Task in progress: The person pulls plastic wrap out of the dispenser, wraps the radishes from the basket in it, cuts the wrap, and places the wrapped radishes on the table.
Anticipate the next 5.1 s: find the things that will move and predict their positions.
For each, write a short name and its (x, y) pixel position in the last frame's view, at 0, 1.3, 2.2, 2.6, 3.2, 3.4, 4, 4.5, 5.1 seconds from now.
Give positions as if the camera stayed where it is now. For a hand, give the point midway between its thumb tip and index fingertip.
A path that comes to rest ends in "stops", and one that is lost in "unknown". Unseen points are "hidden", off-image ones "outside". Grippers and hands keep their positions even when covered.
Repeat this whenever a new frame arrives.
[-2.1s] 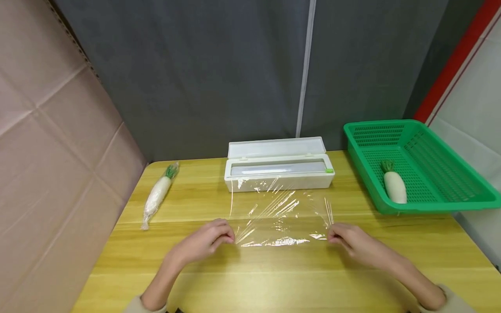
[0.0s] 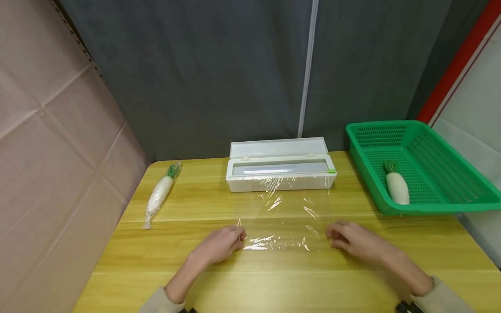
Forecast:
white radish with green top: (397, 185) (397, 185) (397, 185) (397, 182) (398, 178) (399, 171) (391, 151) (371, 146) (329, 158)
right hand: (330, 243) (388, 164) (405, 167) unknown

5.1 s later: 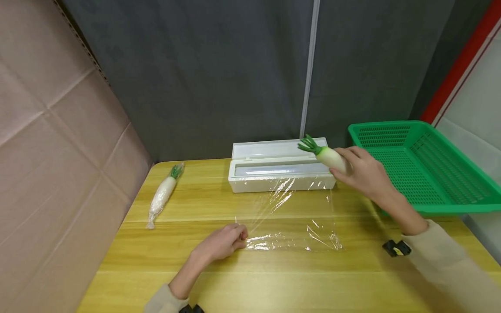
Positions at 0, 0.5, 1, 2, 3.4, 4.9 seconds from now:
white radish with green top: (330, 158) (296, 176) (280, 197) (281, 208) (284, 214) (286, 213)
right hand: (336, 162) (303, 180) (286, 199) (284, 209) (300, 211) (336, 234)

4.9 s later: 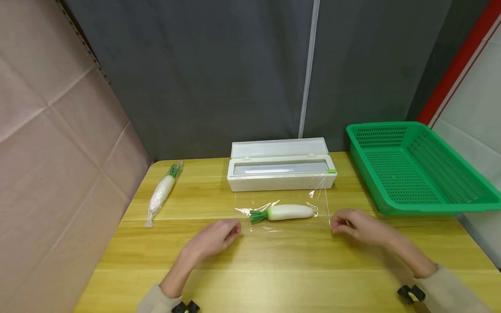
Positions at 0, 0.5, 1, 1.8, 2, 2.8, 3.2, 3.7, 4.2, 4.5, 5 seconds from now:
white radish with green top: (285, 212) (285, 211) (285, 208) (284, 205) (283, 204) (283, 199) stops
clear plastic wrap sheet: (283, 209) (284, 207) (282, 203) (281, 200) (281, 199) (283, 195) stops
left hand: (237, 237) (238, 219) (238, 206) (237, 199) (237, 200) (237, 202) (238, 201) (238, 203) (237, 198) (235, 193) (244, 185)
right hand: (334, 233) (335, 211) (329, 197) (323, 195) (322, 195) (323, 198) (323, 198) (323, 198) (327, 195) (336, 186) (337, 171)

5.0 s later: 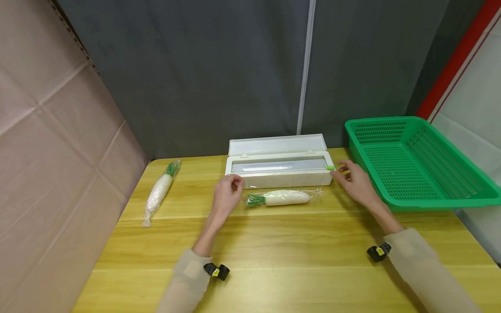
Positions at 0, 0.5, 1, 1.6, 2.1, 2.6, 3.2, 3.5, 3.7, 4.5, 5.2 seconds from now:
small green slide cutter: (330, 168) (330, 168) (330, 168) (330, 168) (330, 168) (330, 168) (331, 168) (329, 168) (328, 168) (326, 168) (316, 170)
left hand: (242, 183) (264, 181) (285, 179) (312, 172) (328, 167) (332, 168) (332, 167) (330, 168) (329, 168) (325, 168) (316, 170)
right hand: (336, 167) (324, 165) (324, 168) stops

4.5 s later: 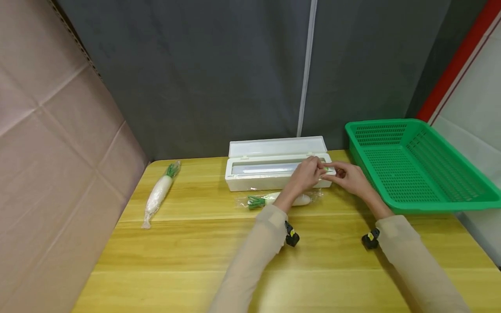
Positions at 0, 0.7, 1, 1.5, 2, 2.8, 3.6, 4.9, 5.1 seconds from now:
small green slide cutter: (326, 170) (316, 171) (312, 171) (306, 172) (298, 172) (282, 172) (264, 173) (242, 174) (236, 175)
left hand: (325, 170) (317, 171) (314, 171) (310, 171) (304, 172) (284, 173) (266, 173) (244, 174) (236, 175)

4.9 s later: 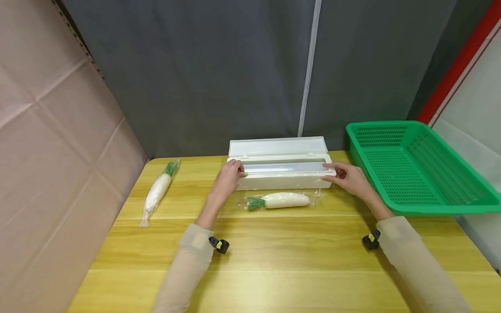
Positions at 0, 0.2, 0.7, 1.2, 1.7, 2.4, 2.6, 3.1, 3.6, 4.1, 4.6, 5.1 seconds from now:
small green slide cutter: (242, 174) (236, 174) (235, 174) (233, 174) stops
left hand: (243, 174) (235, 174) (234, 174) (230, 174) (228, 174) (229, 172) (234, 173) (241, 175) (241, 176) (241, 179) (242, 186) (242, 197)
right hand: (326, 172) (326, 172) (326, 172) (325, 172) (326, 172) (326, 171) (326, 173) (325, 174) (327, 175) (328, 176) (329, 181) (330, 189)

